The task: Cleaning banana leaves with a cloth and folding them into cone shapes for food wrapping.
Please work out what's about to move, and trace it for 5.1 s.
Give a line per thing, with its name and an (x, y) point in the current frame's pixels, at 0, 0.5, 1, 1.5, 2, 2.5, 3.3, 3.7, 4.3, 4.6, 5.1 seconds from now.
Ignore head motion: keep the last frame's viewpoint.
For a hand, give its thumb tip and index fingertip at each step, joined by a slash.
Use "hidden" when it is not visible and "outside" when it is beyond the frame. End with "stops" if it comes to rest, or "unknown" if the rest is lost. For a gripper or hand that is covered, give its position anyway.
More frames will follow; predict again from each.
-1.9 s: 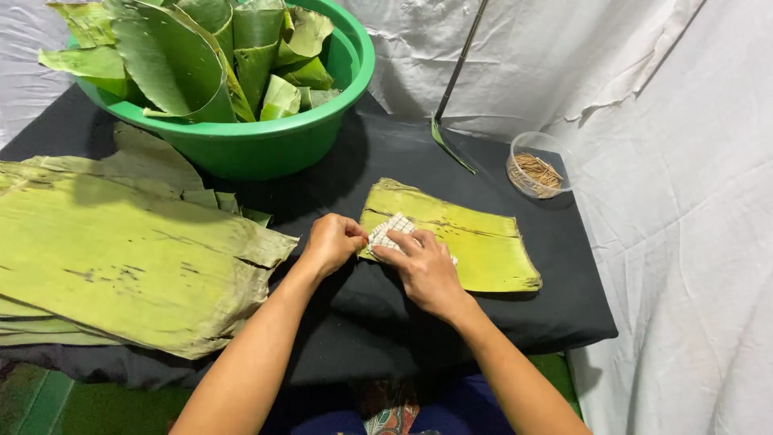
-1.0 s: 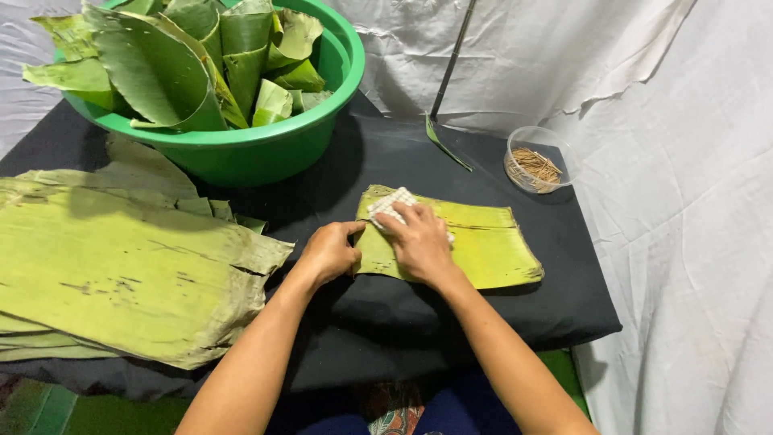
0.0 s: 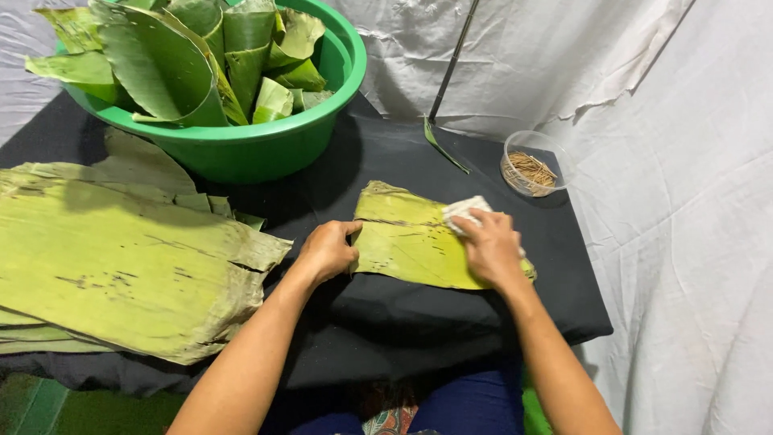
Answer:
white checked cloth: (471, 217) (390, 214) (481, 219) (415, 208) (429, 215) (473, 235) (447, 254) (393, 223) (471, 241) stops
right hand: (464, 237)/(451, 222) (390, 237)/(374, 221) (479, 239)/(468, 221) (415, 231)/(400, 215) (436, 242)/(416, 223) (472, 263)/(459, 241) (461, 280)/(437, 269) (406, 248)/(385, 235) (505, 223)/(503, 206) (506, 233)/(502, 218) (506, 234)/(498, 217)

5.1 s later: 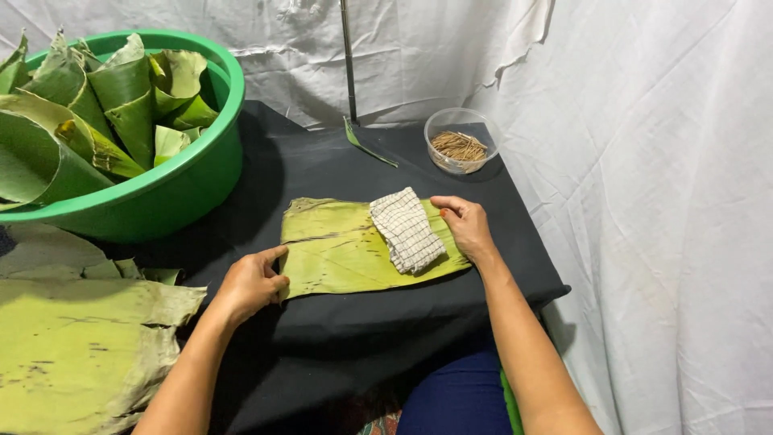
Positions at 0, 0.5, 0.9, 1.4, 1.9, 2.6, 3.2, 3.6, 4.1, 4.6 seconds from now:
white checked cloth: (407, 230) (403, 218) (383, 221) (409, 214) (323, 219) (349, 214) (404, 215) (317, 216) (400, 225) (337, 216)
left hand: (284, 286)/(282, 251) (446, 251)/(424, 214) (395, 255)/(404, 238) (416, 250)/(429, 224) (340, 252)/(344, 237) (363, 245)/(367, 229) (411, 252)/(422, 228) (336, 247)/(337, 225) (407, 266)/(417, 240) (348, 252)/(351, 230)

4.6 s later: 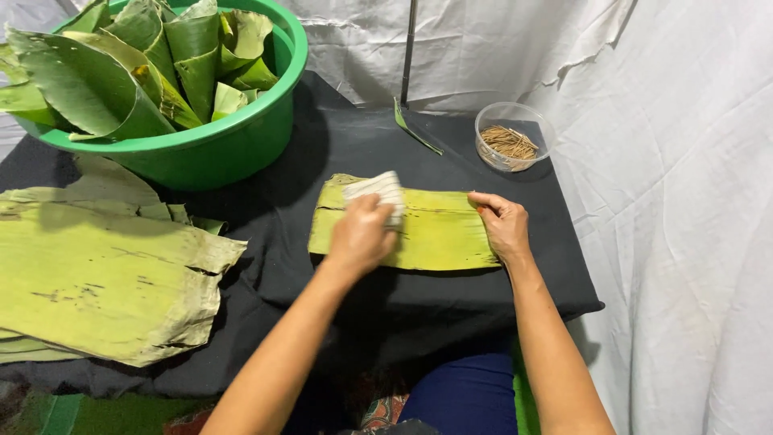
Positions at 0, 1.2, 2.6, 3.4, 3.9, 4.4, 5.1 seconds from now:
white checked cloth: (376, 198) (439, 196) (375, 208) (320, 221) (403, 228) (412, 203) (341, 191)
left hand: (384, 235)/(389, 214) (456, 236)/(466, 219) (393, 239)/(400, 222) (351, 255)/(355, 227) (419, 262)/(433, 244) (430, 235)/(444, 219) (359, 222)/(363, 205)

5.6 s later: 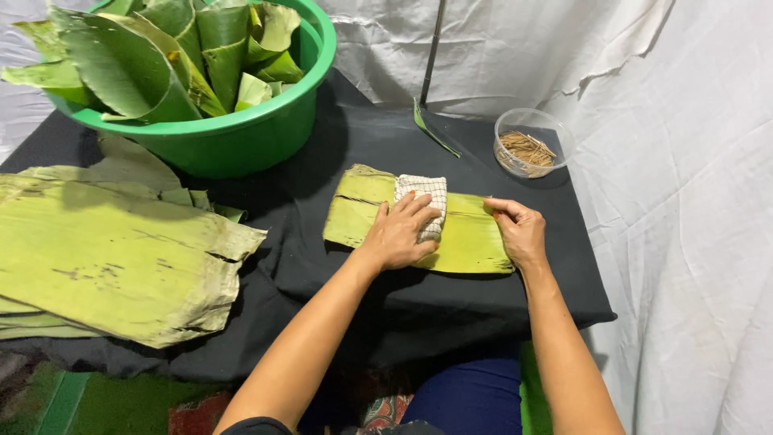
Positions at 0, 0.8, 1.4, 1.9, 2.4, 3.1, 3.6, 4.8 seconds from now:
small yellow-green banana leaf piece: (419, 225) (423, 215) (425, 217) (420, 218) (412, 196) (416, 204) (412, 220) (413, 223)
white checked cloth: (422, 202) (350, 192) (461, 202) (503, 221) (503, 221) (503, 221) (503, 221) (370, 168)
left hand: (432, 246)/(438, 216) (349, 213)/(358, 195) (343, 214)/(354, 196) (334, 209)/(343, 186) (327, 202)/(319, 161) (326, 195)/(339, 173) (334, 222)/(346, 185) (331, 211)/(340, 189)
right hand: (497, 217)/(486, 201) (384, 206)/(395, 187) (509, 221)/(494, 195) (490, 208)/(491, 191) (501, 195)/(500, 182) (510, 222)/(508, 209) (496, 240)/(486, 228) (426, 203)/(401, 183)

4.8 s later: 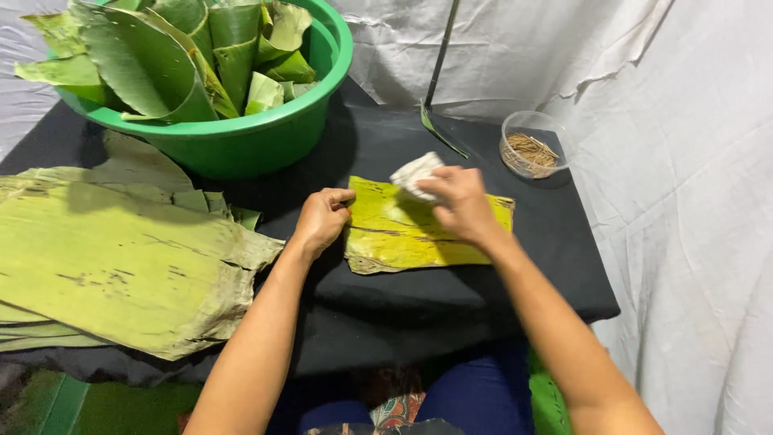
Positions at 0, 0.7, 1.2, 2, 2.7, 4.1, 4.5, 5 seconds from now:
white checked cloth: (419, 176) (475, 199) (378, 225) (405, 190) (429, 207) (496, 197) (487, 201) (475, 226)
left hand: (346, 215)/(355, 193) (348, 212)/(355, 198) (350, 201)/(356, 204) (349, 227)/(354, 201) (356, 231)/(355, 204) stops
right hand: (442, 208)/(418, 187) (489, 226)/(465, 211) (401, 251)/(372, 247) (428, 209)/(399, 207) (456, 236)/(425, 227) (503, 221)/(486, 209) (488, 225)/(475, 208) (524, 215)/(524, 198)

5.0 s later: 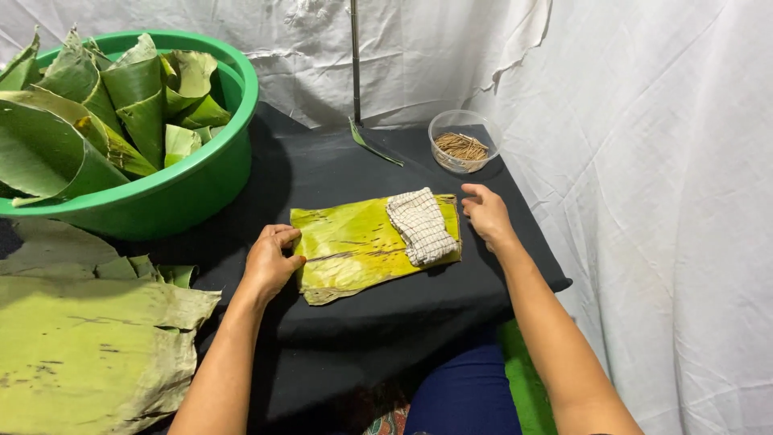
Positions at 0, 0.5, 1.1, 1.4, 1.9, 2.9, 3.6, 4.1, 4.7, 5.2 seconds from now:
white checked cloth: (422, 226) (422, 226) (417, 220) (417, 206) (321, 217) (301, 219) (313, 233) (397, 206) (395, 218) (307, 238)
left hand: (304, 262)/(297, 233) (306, 266)/(300, 237) (440, 257)/(425, 206) (439, 243)/(448, 212) (338, 237)/(351, 233) (317, 238)/(328, 228) (323, 259)/(340, 248) (402, 238)/(418, 219) (398, 244)/(418, 231) (319, 265)/(335, 251)
right hand: (467, 204)/(465, 188) (450, 204)/(453, 186) (452, 207)/(450, 195) stops

